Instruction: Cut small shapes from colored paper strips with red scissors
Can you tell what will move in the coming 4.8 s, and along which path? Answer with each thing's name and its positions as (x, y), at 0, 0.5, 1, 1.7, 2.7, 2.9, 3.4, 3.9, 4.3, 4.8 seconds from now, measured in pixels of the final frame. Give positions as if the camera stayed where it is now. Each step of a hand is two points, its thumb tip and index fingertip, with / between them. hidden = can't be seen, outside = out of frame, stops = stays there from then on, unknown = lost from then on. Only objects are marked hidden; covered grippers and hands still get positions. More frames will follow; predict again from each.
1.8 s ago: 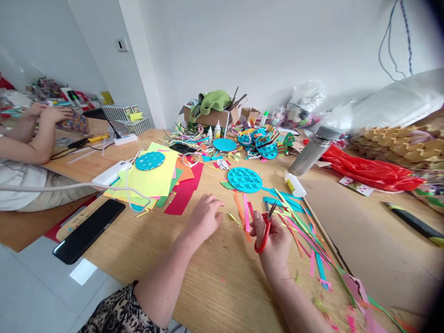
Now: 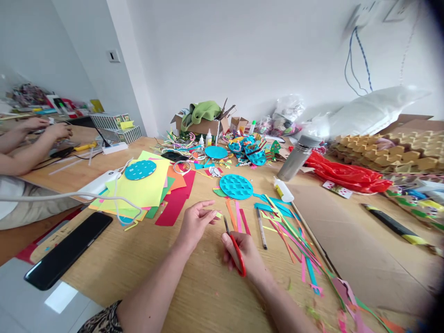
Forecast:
left hand: (219, 211)/(215, 202) (222, 212)/(218, 208) (222, 214)/(219, 214) (223, 224)/(219, 227) stops

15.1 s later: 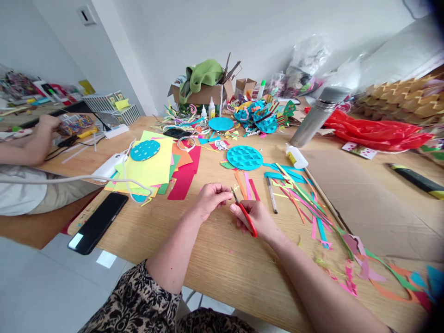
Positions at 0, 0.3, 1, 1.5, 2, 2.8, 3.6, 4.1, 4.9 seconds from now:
red-handled scissors: (245, 213) (245, 213) (244, 212) (244, 212) (244, 212) (242, 213) (258, 205) (266, 198) (267, 162)
small yellow paper strip: (234, 189) (234, 189) (234, 191) (233, 193) (231, 192) (228, 198) (229, 197) (234, 185) (243, 165)
left hand: (235, 195)/(231, 195) (234, 196)/(231, 196) (234, 195)/(231, 196) (233, 194)/(230, 195) (232, 194)/(229, 195) (231, 195)/(228, 196) (205, 196)/(207, 198) (228, 197)/(230, 200) (245, 170)/(240, 171)
right hand: (227, 208)/(240, 220) (227, 208)/(239, 220) (227, 208)/(240, 221) (226, 208)/(241, 220) (226, 208)/(240, 220) (225, 209)/(239, 221) (242, 195)/(251, 210) (251, 186)/(255, 199) (246, 163)/(253, 168)

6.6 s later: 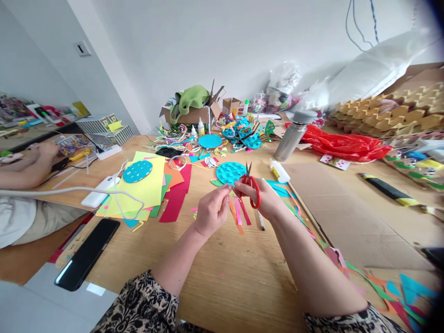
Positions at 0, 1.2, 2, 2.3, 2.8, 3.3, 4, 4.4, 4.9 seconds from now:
red-handled scissors: (251, 187) (242, 193) (245, 211) (244, 212) (242, 212) (240, 211) (234, 209) stops
small yellow paper strip: (232, 190) (220, 200) (220, 200) (221, 199) (220, 199) (220, 199) (217, 196) stops
left hand: (228, 198)/(234, 190) (221, 198)/(216, 197) (220, 197)/(218, 197) (221, 198)/(220, 199) (222, 199)/(220, 201) (220, 198)/(220, 199) (219, 197)/(217, 198) stops
right hand: (235, 183)/(238, 190) (227, 193)/(234, 195) (228, 214)/(250, 221) (225, 215)/(245, 221) (225, 215)/(243, 222) (223, 214)/(239, 222) (218, 210)/(231, 218) stops

